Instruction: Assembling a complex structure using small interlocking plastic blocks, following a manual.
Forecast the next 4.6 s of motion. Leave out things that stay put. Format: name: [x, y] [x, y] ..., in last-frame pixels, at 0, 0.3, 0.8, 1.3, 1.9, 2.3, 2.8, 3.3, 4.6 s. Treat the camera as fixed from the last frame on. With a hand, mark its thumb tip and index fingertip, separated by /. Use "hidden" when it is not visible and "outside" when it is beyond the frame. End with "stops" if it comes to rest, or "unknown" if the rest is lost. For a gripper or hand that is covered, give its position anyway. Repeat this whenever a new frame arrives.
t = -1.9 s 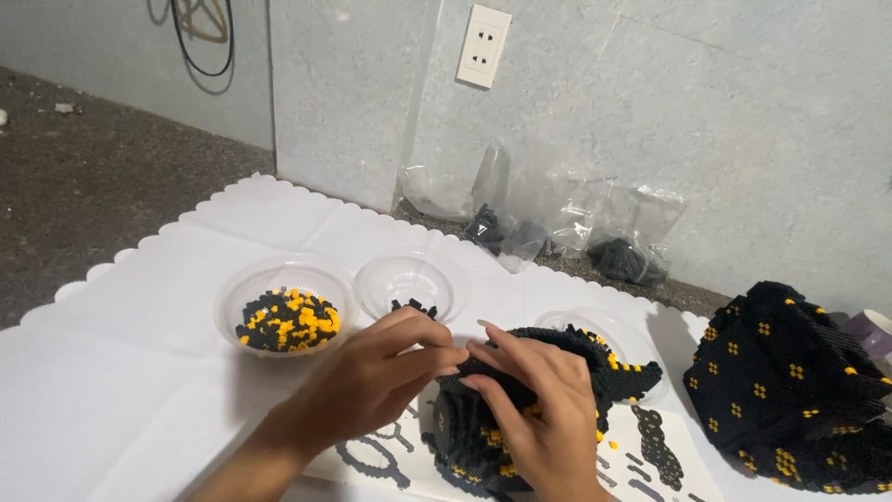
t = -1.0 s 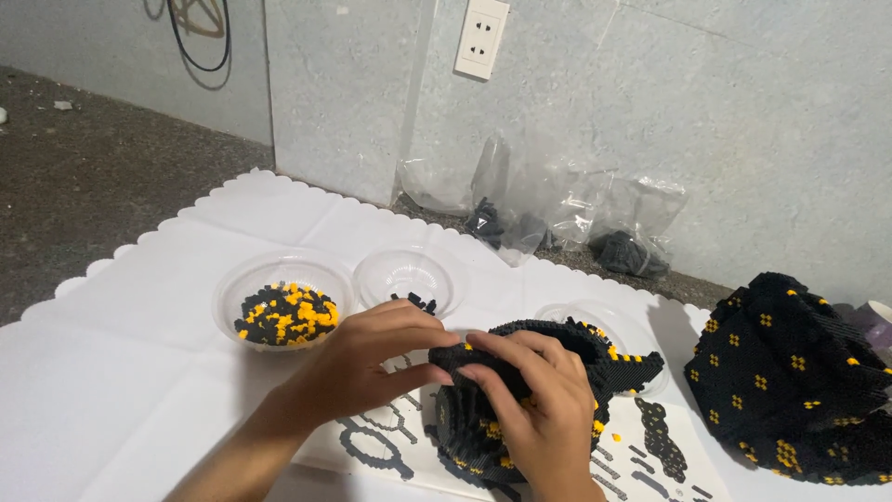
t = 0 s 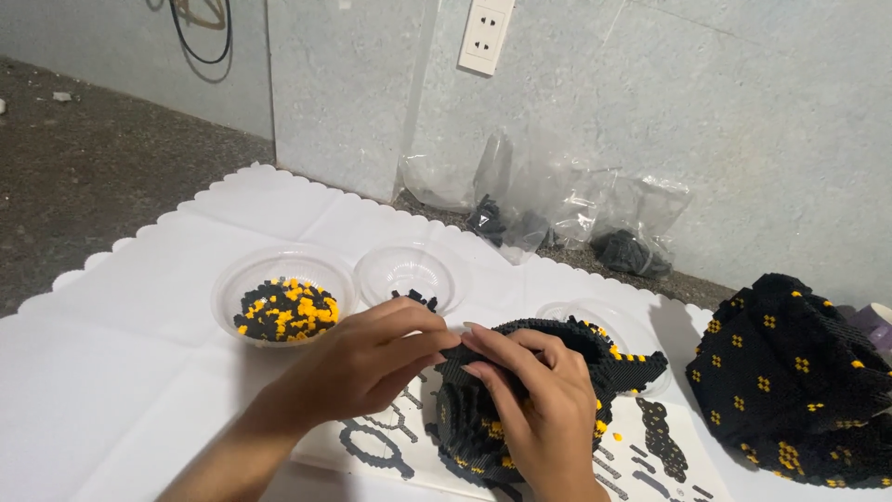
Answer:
left hand: [439, 363]/[453, 345] [438, 361]/[452, 341] [442, 359]/[461, 335] [438, 362]/[463, 346] [433, 345]/[439, 339] [426, 350]/[442, 336] [414, 354]/[445, 333] [369, 270]/[378, 263] [439, 377]/[445, 317]
right hand: [471, 373]/[477, 333] [469, 372]/[471, 336] [474, 366]/[477, 336] [472, 373]/[468, 348] [476, 365]/[468, 338] [478, 371]/[468, 343] [478, 368]/[467, 341] [606, 331]/[605, 313] [647, 331]/[608, 308]

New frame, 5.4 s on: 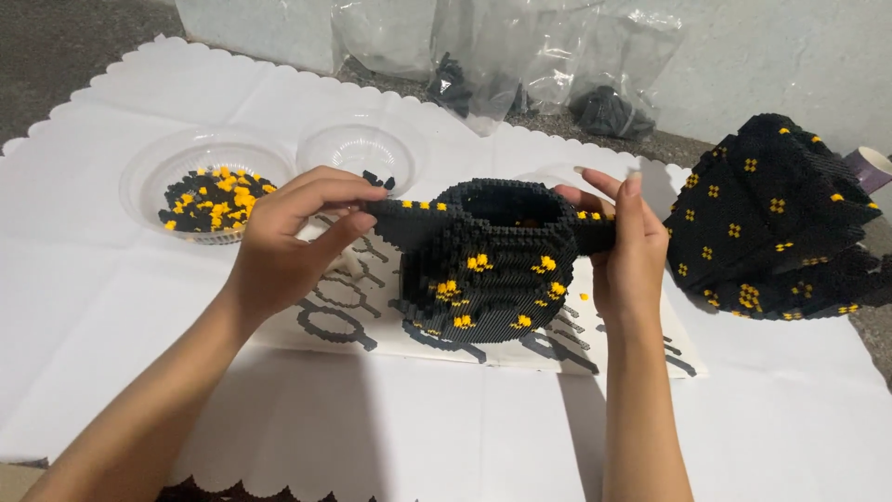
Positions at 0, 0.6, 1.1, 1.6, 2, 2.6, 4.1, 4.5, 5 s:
black and yellow block head model with ears: [486, 264] [473, 266] [465, 271] [462, 268] [464, 270] [464, 268] [462, 273] [464, 266] [471, 271]
small white plastic mallet: [339, 265] [339, 265] [339, 265] [339, 265] [339, 265] [339, 265] [339, 265] [339, 265] [303, 268]
small black block piece: hidden hidden hidden hidden hidden hidden hidden [259, 214] [285, 202]
left hand: [374, 219]/[383, 197] [390, 226]/[388, 202] [385, 212]/[401, 200] [380, 208]/[399, 196] [376, 210]/[395, 203] [375, 208]/[370, 214] [335, 199]/[335, 201] [327, 286]/[325, 263] [271, 293]/[283, 274]
right hand: [635, 180]/[588, 172] [470, 212]/[464, 174] [425, 230]/[405, 204] [422, 224]/[405, 203] [418, 227]/[405, 204] [416, 211]/[406, 200] [423, 232]/[409, 201] stops

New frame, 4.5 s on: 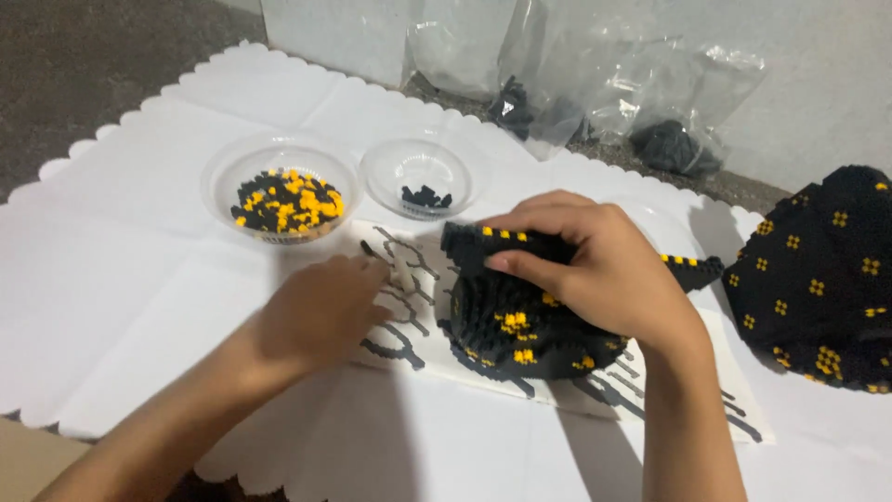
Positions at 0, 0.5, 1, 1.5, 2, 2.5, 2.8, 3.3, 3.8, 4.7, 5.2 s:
black and yellow block head model with ears: [537, 304] [540, 310] [544, 311] [541, 315] [544, 309] [541, 313] [542, 316] [543, 317] [546, 312] stops
small white plastic mallet: [394, 278] [372, 291] [482, 179] [487, 195] [487, 222] [482, 216] [481, 220] [477, 177] [413, 74] [420, 290] [420, 290]
small black block piece: [367, 248] [392, 238] [392, 238] [392, 238] [392, 238] [392, 238] [392, 238] [392, 238] [392, 238] hidden hidden
left hand: [383, 303]/[383, 280] [328, 305]/[341, 288] [395, 246]/[424, 228] [404, 258]/[449, 209] [404, 256]/[466, 196] [379, 287]/[450, 222] [405, 264]/[453, 224] [384, 255]/[452, 171] [366, 128]/[397, 117] [399, 237]/[419, 226] [417, 221]/[417, 212]
right hand: [499, 267]/[486, 235] [497, 267]/[482, 237] [500, 267]/[485, 237] [499, 273]/[483, 229] [494, 271]/[486, 237] [499, 276]/[483, 240] [496, 279]/[487, 243] [500, 276]/[488, 243] [500, 272]/[492, 239] [712, 170]/[694, 148] [613, 272]/[601, 251]

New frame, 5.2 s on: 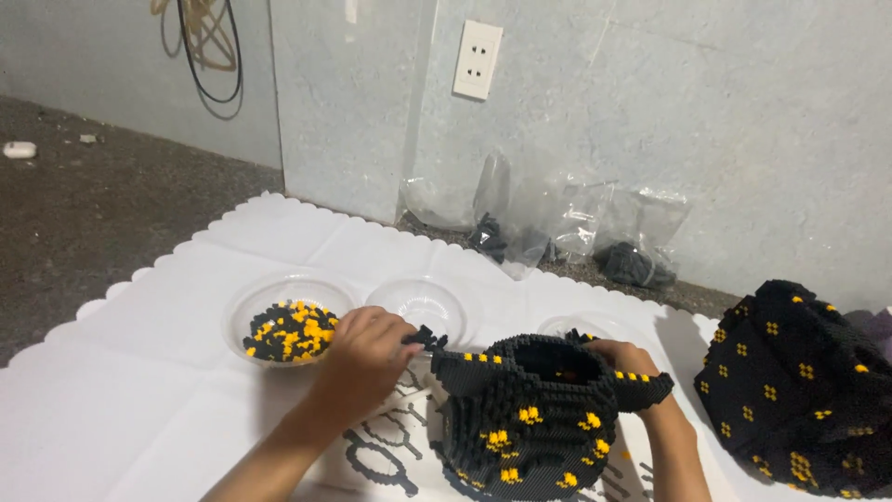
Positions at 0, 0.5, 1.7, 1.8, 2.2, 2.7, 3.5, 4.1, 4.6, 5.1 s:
small bunch of black and yellow blocks: hidden [638, 337] [623, 359] [622, 361] [647, 345] [651, 339] [641, 352] [649, 338] [637, 347] [625, 356]
left hand: [412, 338]/[412, 330] [394, 334]/[393, 316] [397, 339]/[397, 321] stops
right hand: [592, 377]/[580, 357] [650, 341]/[642, 327] [617, 379]/[611, 360] [623, 370]/[620, 355] [666, 345]/[653, 331] [664, 340]/[654, 326] [648, 358]/[640, 346] [673, 344]/[655, 328] [640, 353]/[636, 324] [606, 364]/[606, 346]

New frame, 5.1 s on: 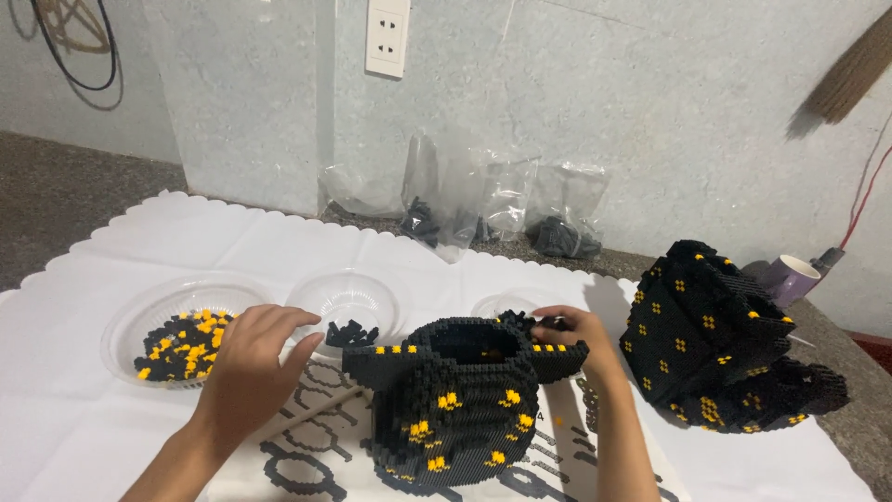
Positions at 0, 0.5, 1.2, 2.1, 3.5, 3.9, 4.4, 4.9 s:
black and yellow block head model with ears: [454, 403] [454, 403] [454, 403] [454, 403] [435, 406] stops
small bunch of black and yellow blocks: [552, 323] [566, 304] [571, 304] hidden hidden hidden hidden hidden
left hand: [318, 340]/[315, 323] [315, 339]/[315, 323] [315, 340]/[315, 323] [320, 337]/[319, 320] [359, 380]/[360, 366] [357, 372]/[364, 354] [358, 375]/[356, 361] [354, 382]/[352, 374]
right hand: [535, 333]/[535, 317] [586, 304]/[565, 287] [596, 299]/[570, 283] [550, 328]/[568, 284] [370, 367]/[367, 293] [381, 377]/[363, 297] [384, 384]/[365, 318] [382, 387]/[361, 320]

